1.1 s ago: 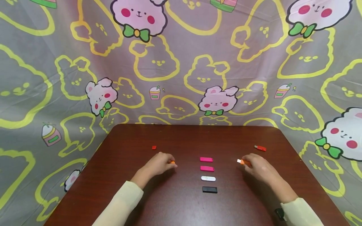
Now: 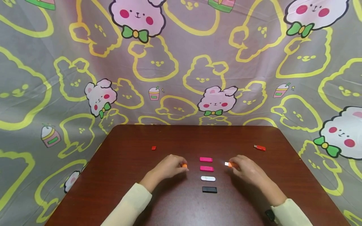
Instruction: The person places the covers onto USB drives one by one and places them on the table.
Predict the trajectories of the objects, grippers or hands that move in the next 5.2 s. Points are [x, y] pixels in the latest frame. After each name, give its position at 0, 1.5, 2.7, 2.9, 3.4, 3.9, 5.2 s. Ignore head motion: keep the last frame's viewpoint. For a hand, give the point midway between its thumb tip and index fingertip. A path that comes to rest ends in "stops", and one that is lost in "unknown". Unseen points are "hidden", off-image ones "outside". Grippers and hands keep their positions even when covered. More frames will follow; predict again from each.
orange USB drive: [231, 164] [217, 167] [210, 168] [210, 168] [210, 169] [209, 168] [208, 164]
orange USB cap: [185, 166] [196, 167] [201, 168] [201, 168] [202, 169] [203, 168] [202, 164]
left hand: [187, 169] [198, 171] [204, 172] [205, 172] [206, 172] [207, 171] [204, 166]
right hand: [232, 167] [217, 170] [210, 171] [209, 171] [209, 171] [208, 171] [207, 166]

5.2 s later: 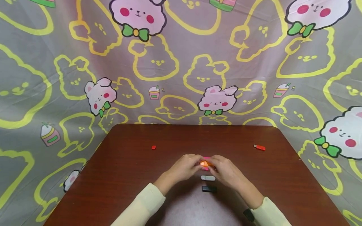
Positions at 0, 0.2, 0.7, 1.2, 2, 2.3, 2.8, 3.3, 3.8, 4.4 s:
orange USB drive: [208, 164] [208, 160] [212, 154] [224, 162] [229, 168] stops
orange USB cap: [203, 163] [203, 160] [207, 154] [220, 162] [224, 168] stops
left hand: [204, 165] [204, 162] [202, 154] [190, 157] [177, 159] [171, 154] [161, 151] [159, 149] [157, 147] [155, 148]
right hand: [207, 166] [208, 163] [212, 157] [225, 163] [230, 170] [235, 163] [247, 156] [256, 151] [261, 149] [261, 149]

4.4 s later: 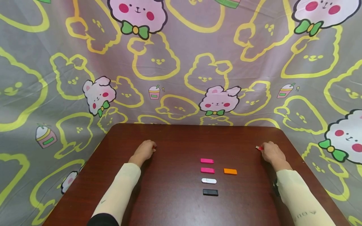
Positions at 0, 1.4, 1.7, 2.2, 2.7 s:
red USB drive: [260, 149] [234, 164] [223, 170] [211, 175] [211, 177]
red USB cap: hidden [179, 161] [189, 167] [201, 174] [204, 176]
left hand: [155, 149] [181, 164] [191, 170] [202, 177] [206, 177]
right hand: [264, 151] [235, 167] [224, 172] [212, 177] [209, 177]

